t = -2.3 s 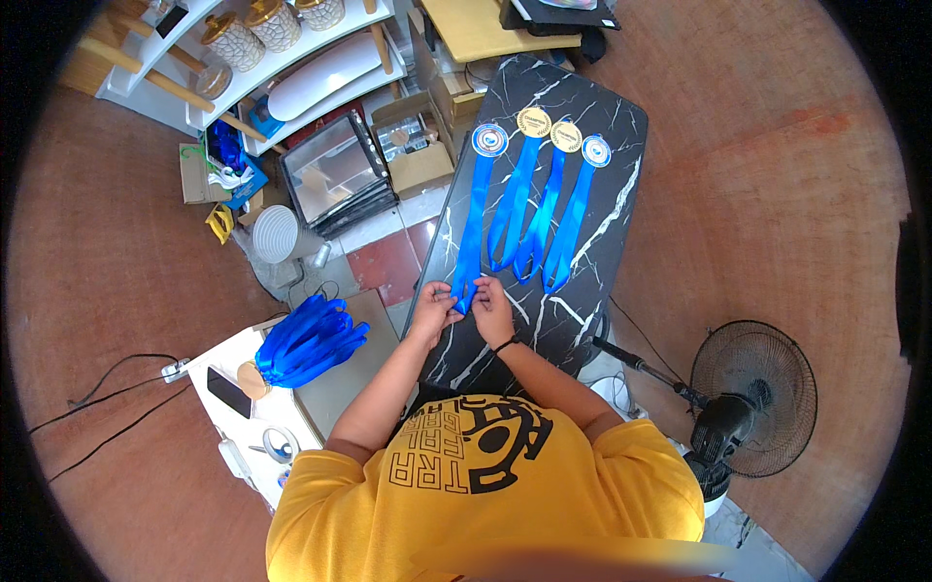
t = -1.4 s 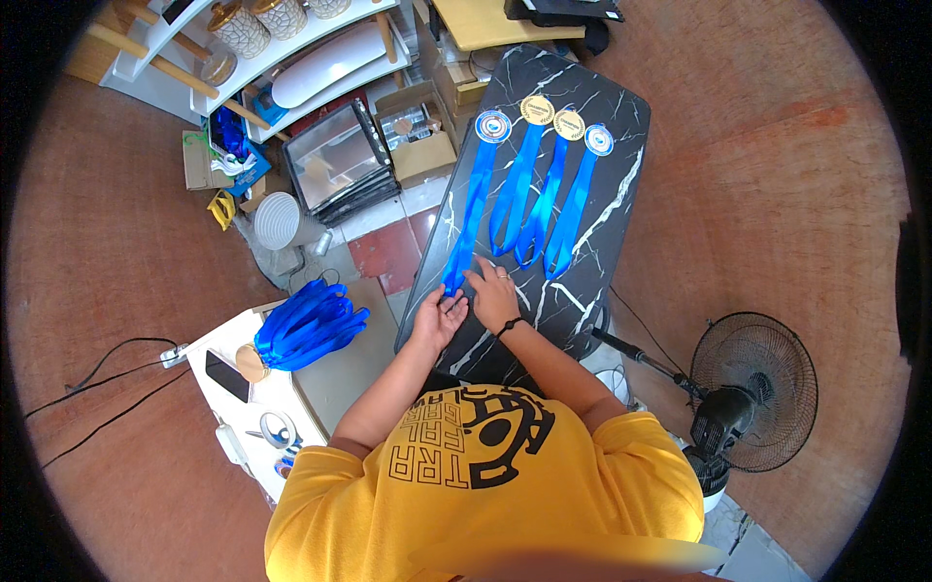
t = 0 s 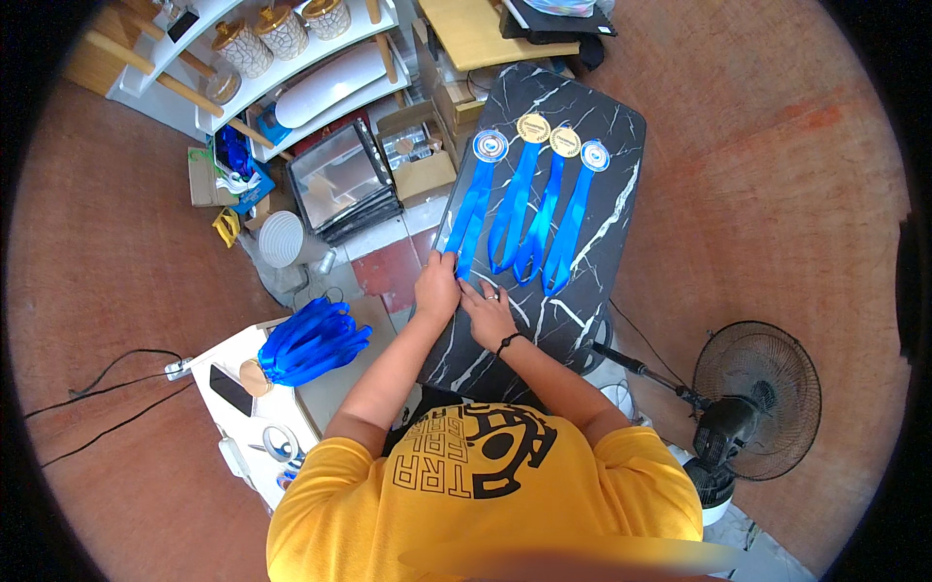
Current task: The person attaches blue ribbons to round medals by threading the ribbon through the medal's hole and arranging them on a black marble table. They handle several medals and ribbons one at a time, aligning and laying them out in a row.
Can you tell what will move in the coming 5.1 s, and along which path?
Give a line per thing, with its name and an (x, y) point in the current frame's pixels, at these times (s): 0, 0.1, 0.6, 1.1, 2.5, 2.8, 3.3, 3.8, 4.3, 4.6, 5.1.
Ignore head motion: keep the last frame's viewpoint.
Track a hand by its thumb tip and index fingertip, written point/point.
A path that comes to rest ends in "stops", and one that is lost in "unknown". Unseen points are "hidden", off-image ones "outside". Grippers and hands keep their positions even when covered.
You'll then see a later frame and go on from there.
blue-rimmed medal with blue ribbon: (473, 211) (474, 212) (481, 182) (470, 236) (476, 213) stops
blue-rimmed bronze medal with blue ribbon: (255, 377) (255, 377) (255, 377) (255, 377) (255, 377) (255, 377) (256, 377) (304, 372) (492, 316) (532, 322) (550, 191)
left hand: (451, 276)/(454, 260) (455, 278)/(454, 261) (501, 211)/(486, 181) (487, 184)/(486, 156) (415, 215)/(381, 187) (278, 355)/(237, 340) (269, 387)/(244, 361) (333, 376)/(282, 351) (486, 356)/(451, 287) (531, 339)/(535, 312) (470, 341)/(475, 340)
right hand: (478, 314)/(461, 292) (477, 315)/(461, 292) (473, 335)/(475, 306) unknown

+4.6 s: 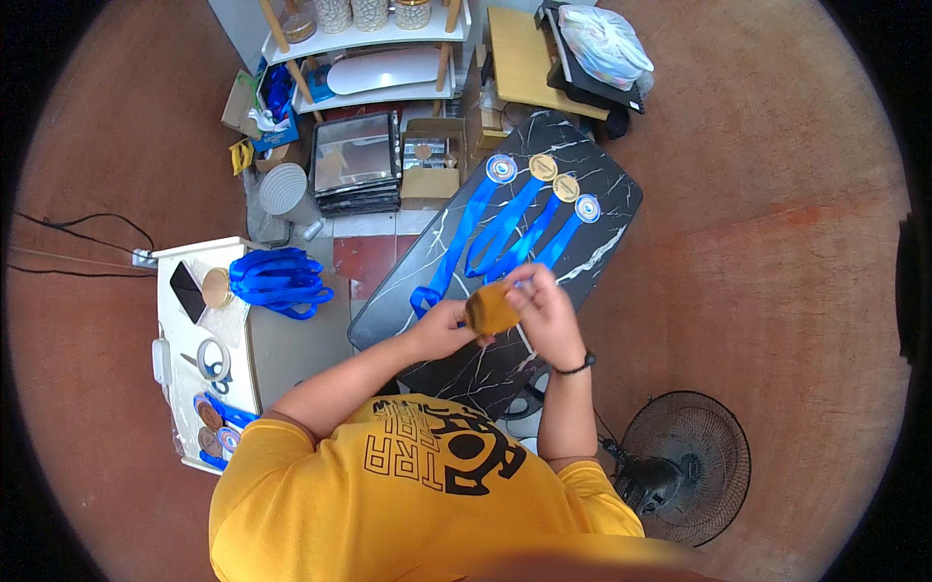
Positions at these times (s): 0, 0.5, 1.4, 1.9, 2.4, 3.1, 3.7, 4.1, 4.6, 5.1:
blue-rimmed bronze medal with blue ribbon: (492, 308) (541, 216) (482, 272) (488, 305) (501, 350) (565, 330) (532, 198) (526, 189) stops
left hand: (485, 329)/(495, 308) (427, 323)/(431, 326) (472, 275)/(469, 280) (480, 306)/(469, 303) (490, 352)/(482, 343) (499, 381)/(510, 381) (445, 302)/(445, 306) (452, 291)/(449, 294) (459, 299)/(456, 302) (459, 301)/(455, 304)
right hand: (512, 292)/(511, 279) (552, 208)/(548, 204) (520, 290)/(539, 274) (526, 296)/(544, 269) (525, 355)/(543, 323) (587, 331)/(595, 323) (537, 196)/(542, 197) stops

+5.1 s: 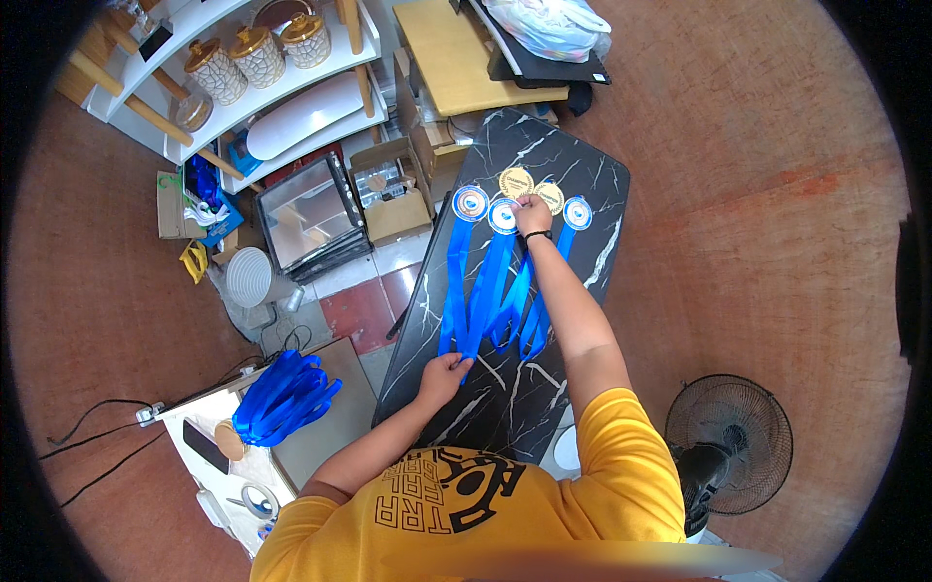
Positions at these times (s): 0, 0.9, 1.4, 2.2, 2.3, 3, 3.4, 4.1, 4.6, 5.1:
left hand: (470, 361)/(467, 362) (476, 363)/(474, 363) (466, 360)/(463, 361) (459, 374)/(452, 368) (456, 373)/(448, 368) (438, 370)/(425, 369) (441, 370)/(422, 358) (459, 377)/(450, 367) (434, 378)/(428, 353) (431, 385)/(425, 363)
right hand: (511, 207)/(519, 204) (511, 202)/(512, 203) (505, 196)/(506, 197) (489, 238)/(496, 218) (489, 238)/(496, 218) (489, 232)/(496, 213) (488, 231)/(495, 211) (487, 228)/(496, 206) (481, 248)/(486, 231) (452, 361)/(441, 352)

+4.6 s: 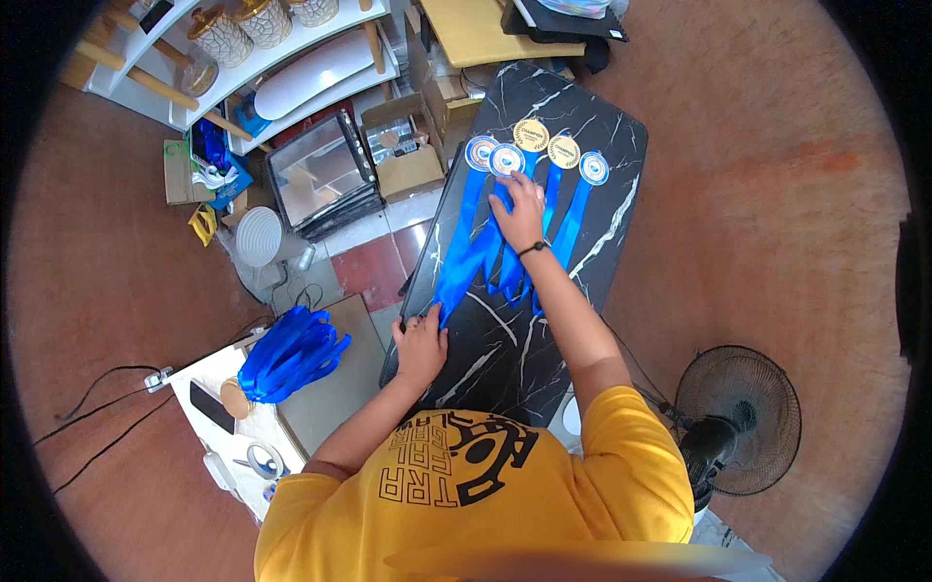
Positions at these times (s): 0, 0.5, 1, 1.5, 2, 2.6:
blue-rimmed medal with blue ribbon: (463, 223) (463, 223) (459, 229) (448, 237) (453, 237) (457, 214)
left hand: (444, 332)/(438, 306) (441, 339)/(435, 316) (441, 336)/(436, 318) (426, 329)/(416, 321) (441, 331)/(434, 299) (510, 251)/(489, 215)
right hand: (495, 199)/(500, 181) (463, 315)/(451, 305) (467, 322)/(459, 314) (466, 321)/(459, 311) (468, 326)/(455, 308) (507, 395)/(503, 375)

